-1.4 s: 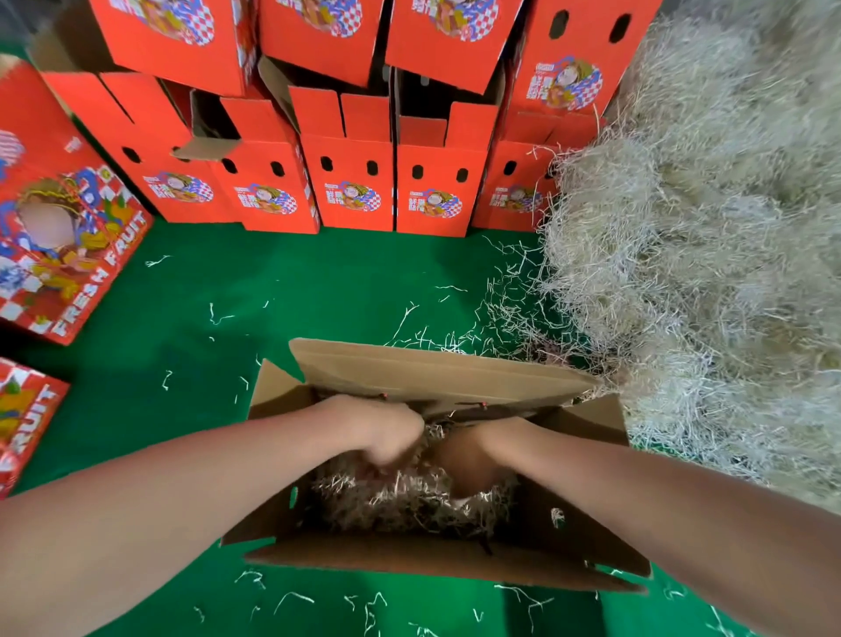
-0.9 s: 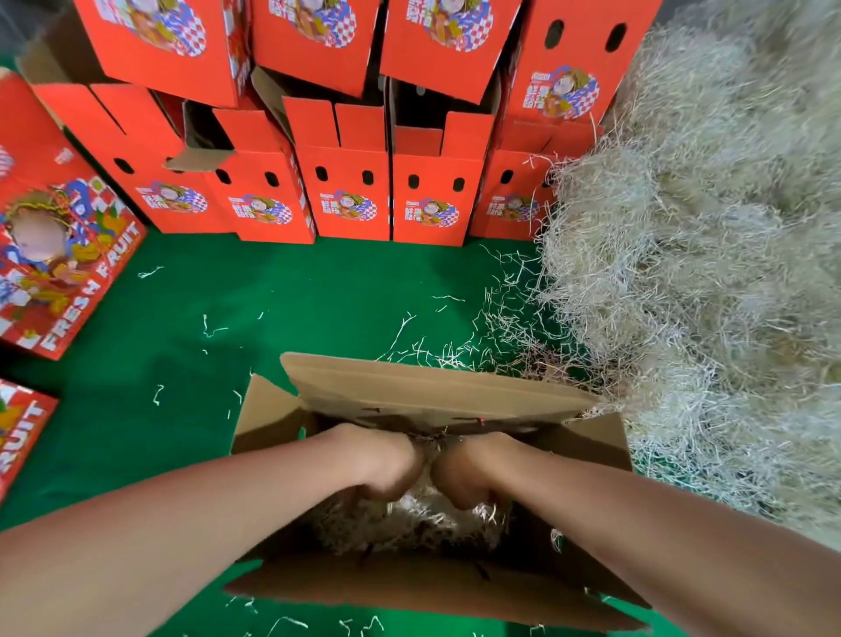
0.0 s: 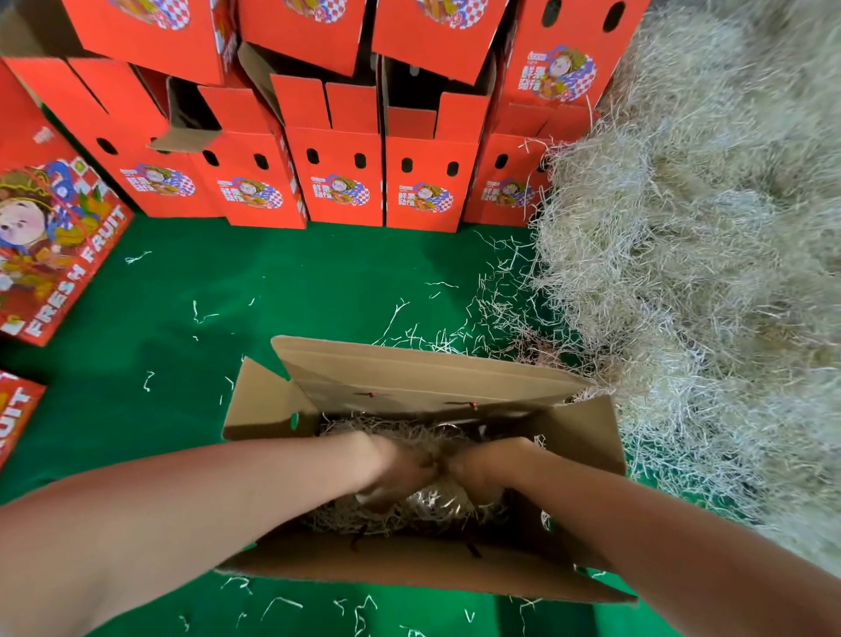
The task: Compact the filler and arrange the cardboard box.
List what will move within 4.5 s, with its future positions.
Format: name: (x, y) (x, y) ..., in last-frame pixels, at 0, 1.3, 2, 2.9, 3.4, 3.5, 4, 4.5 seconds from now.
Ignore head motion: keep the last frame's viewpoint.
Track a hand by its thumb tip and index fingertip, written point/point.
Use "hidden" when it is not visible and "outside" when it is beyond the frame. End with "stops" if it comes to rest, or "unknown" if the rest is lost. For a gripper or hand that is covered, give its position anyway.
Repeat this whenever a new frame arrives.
left hand: (372, 487)/(442, 459) (372, 492)/(400, 467) (337, 498)/(404, 473) (397, 483)/(436, 466) (373, 484)/(431, 466) (413, 480)/(434, 458) (362, 504)/(390, 495) (349, 530)/(378, 508)
right hand: (475, 483)/(455, 474) (482, 513)/(473, 500) (493, 517)/(471, 478) (466, 467)/(462, 472) (489, 464)/(487, 459) (491, 460)/(472, 447) (487, 468)/(464, 443) (503, 521)/(486, 508)

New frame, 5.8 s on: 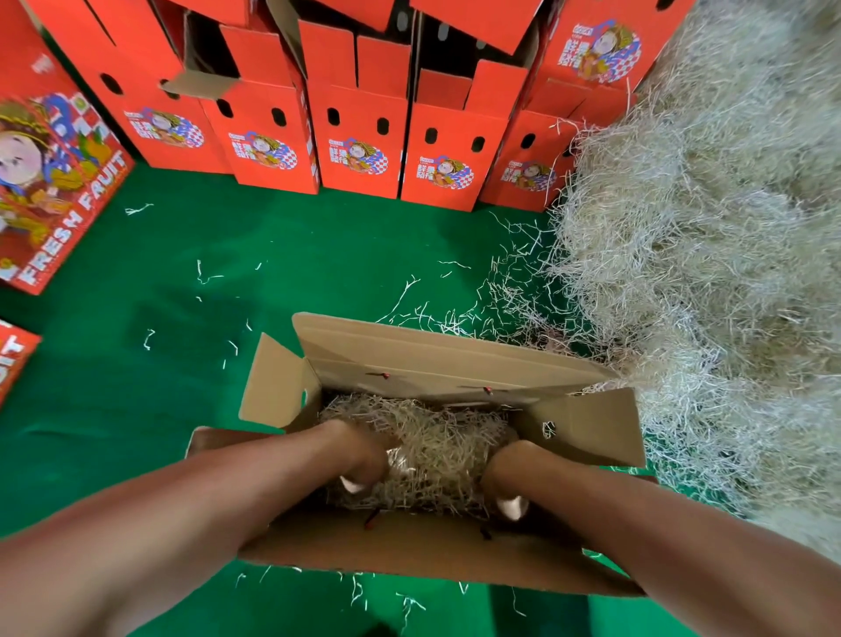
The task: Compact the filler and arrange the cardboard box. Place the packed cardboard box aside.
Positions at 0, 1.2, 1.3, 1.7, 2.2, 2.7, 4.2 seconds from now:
red cardboard fruit box: (436, 457) (434, 426) (434, 427) (443, 432) (350, 365) (360, 321) (532, 228)
bunch of shredded paper filler: (420, 454) (454, 496) stops
left hand: (354, 471)/(388, 464) (386, 444)/(370, 454) (397, 443)/(369, 447) (466, 525)/(389, 540) (284, 440)/(232, 374) (292, 414)/(309, 398) (253, 295)/(254, 268)
right hand: (512, 502)/(504, 491) (477, 409)/(465, 402) (487, 392)/(475, 380) (543, 349)/(554, 348) (406, 431)/(430, 367) (454, 382)/(449, 353) (401, 267)/(392, 246)

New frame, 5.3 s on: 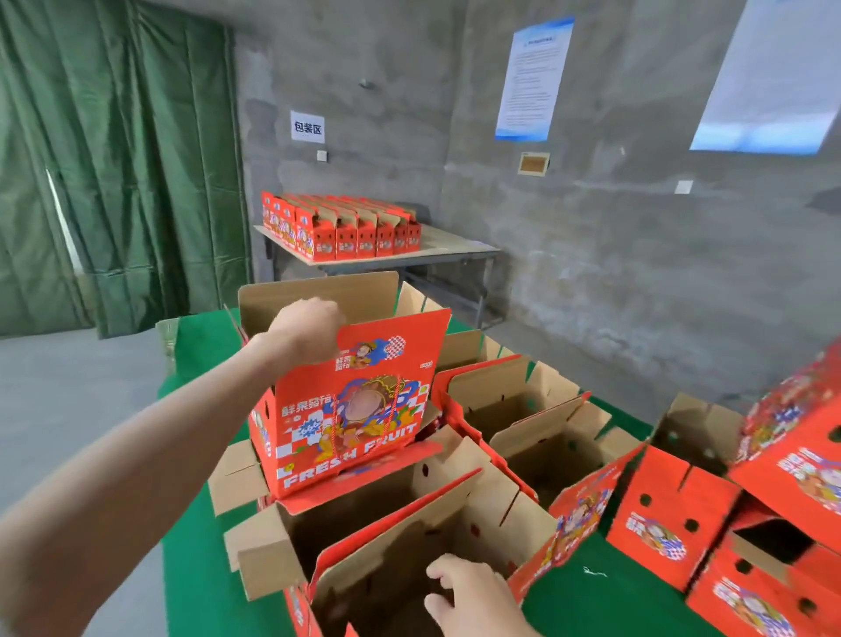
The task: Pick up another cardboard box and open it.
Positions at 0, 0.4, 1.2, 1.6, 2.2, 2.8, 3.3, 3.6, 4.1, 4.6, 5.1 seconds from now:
red cardboard fruit box: (344, 387) (532, 371) outside outside outside outside hidden hidden hidden hidden hidden
red cardboard fruit box: (427, 558) (427, 558) (399, 595) (414, 616) outside outside stops
red cardboard fruit box: (344, 519) (344, 519) (344, 519) (344, 519) (344, 519) (344, 519) (344, 519) (381, 484) (401, 504) (412, 519) outside
red cardboard fruit box: (243, 475) (243, 475) (243, 475) (243, 475) (243, 475) (243, 475) (243, 475) (325, 401) (340, 415) (331, 464) (358, 451)
red cardboard fruit box: (562, 479) (562, 479) (562, 479) (562, 479) (562, 479) (562, 479) (562, 479) (572, 472) (600, 524) (575, 504) (602, 554)
red cardboard fruit box: (506, 401) (506, 401) (506, 401) (506, 401) (506, 401) (506, 401) (506, 401) (503, 405) (515, 432) (505, 452) (511, 458)
left hand: (335, 344)/(334, 335) (462, 450)/(472, 445) (519, 615)/(502, 622) outside outside (600, 584)/(606, 573) (393, 488)/(392, 465) (359, 435)/(350, 421) (376, 474)/(381, 461) (391, 505)/(378, 491) (339, 390)/(343, 357)
right hand: (417, 579)/(421, 551) (488, 365)/(458, 397) outside outside outside (617, 595)/(634, 599) (526, 449)/(511, 401) (520, 445)/(512, 435) (535, 475)/(537, 478) (517, 516)/(517, 512) (419, 404)/(414, 372)

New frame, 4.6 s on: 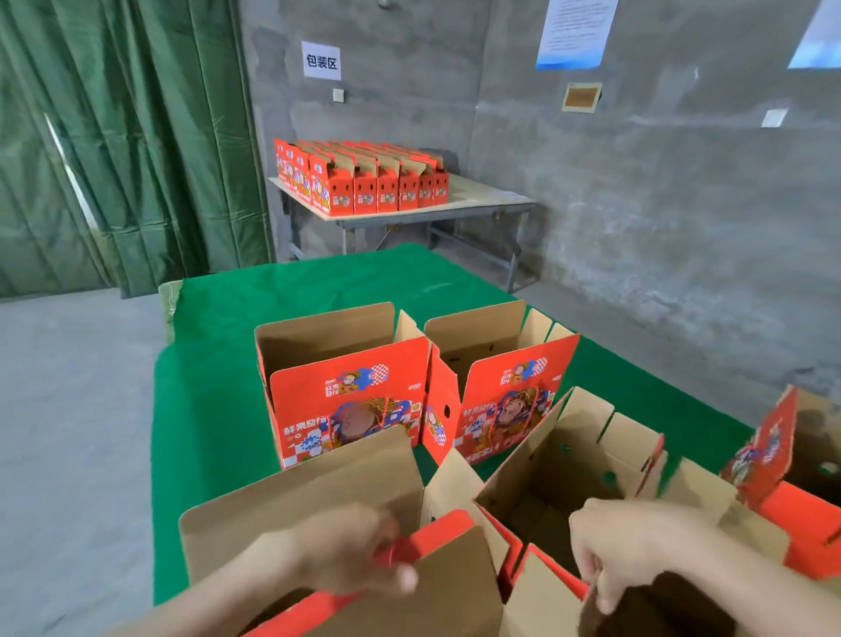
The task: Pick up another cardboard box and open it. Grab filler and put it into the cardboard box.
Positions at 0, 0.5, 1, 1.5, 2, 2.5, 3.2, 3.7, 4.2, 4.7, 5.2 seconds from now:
red cardboard fruit box: (440, 598) outside outside outside outside outside outside outside hidden hidden hidden
red cardboard fruit box: (315, 532) (359, 502) (359, 502) (359, 502) (359, 502) (359, 502) hidden hidden hidden hidden hidden
red cardboard fruit box: (342, 384) (342, 384) (314, 403) (315, 479) (315, 479) hidden hidden hidden hidden hidden hidden
red cardboard fruit box: (683, 578) outside outside outside outside outside outside outside outside hidden hidden
red cardboard fruit box: (497, 378) (497, 378) (490, 381) (512, 412) (531, 431) (531, 431) hidden hidden hidden hidden hidden
left hand: (409, 574)/(392, 542) (344, 383)/(350, 340) (345, 403)/(349, 399) (559, 511)/(539, 456) unknown
right hand: (602, 608)/(598, 592) (449, 404)/(442, 360) (455, 406)/(464, 413) (560, 446)/(565, 467) outside unknown

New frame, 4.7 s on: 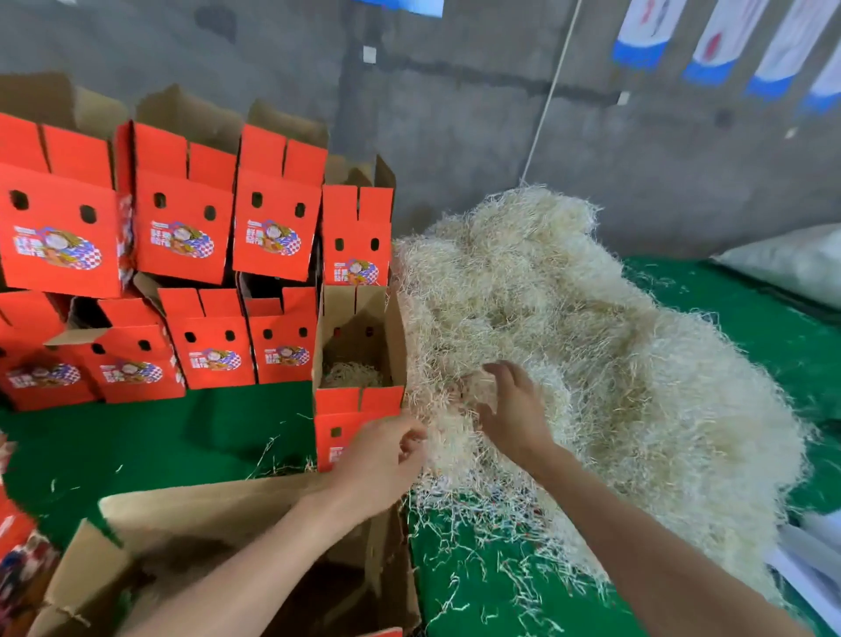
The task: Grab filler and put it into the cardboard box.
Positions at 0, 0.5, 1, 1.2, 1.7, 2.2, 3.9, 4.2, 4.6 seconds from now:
bunch of shredded paper filler: hidden hidden (481, 370) (470, 351) (438, 337) (466, 347) (454, 314) (479, 311) (442, 300)
left hand: (427, 444)/(434, 436) (500, 393)/(434, 366) (469, 365)/(441, 363) (448, 346)/(441, 344) (453, 316)/(407, 305) (476, 374)/(457, 352) (437, 321)/(449, 320) (508, 325)/(500, 333) (491, 283)/(469, 289)
right hand: (479, 401)/(486, 360) (517, 409)/(535, 380) (548, 378)/(538, 331) (542, 383)/(539, 392) (513, 368)/(510, 367) (506, 361)/(492, 346) (509, 337)/(500, 314) (495, 335)/(492, 325) (499, 381)/(502, 378)

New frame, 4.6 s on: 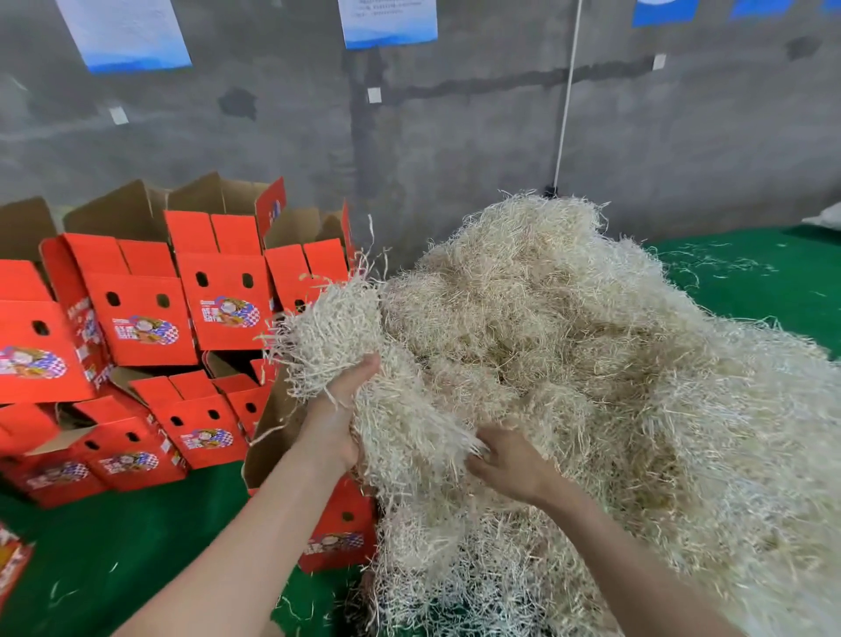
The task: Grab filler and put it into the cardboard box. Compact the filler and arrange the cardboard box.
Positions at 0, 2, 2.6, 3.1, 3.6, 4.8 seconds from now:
bunch of shredded paper filler: (361, 374) (293, 376) (74, 359) outside outside outside
left hand: (389, 355)/(390, 356) (316, 378)/(320, 360) (141, 368)/(125, 359) outside outside outside
right hand: (461, 460)/(468, 454) (408, 410)/(396, 387) (266, 324)/(211, 344) outside outside outside

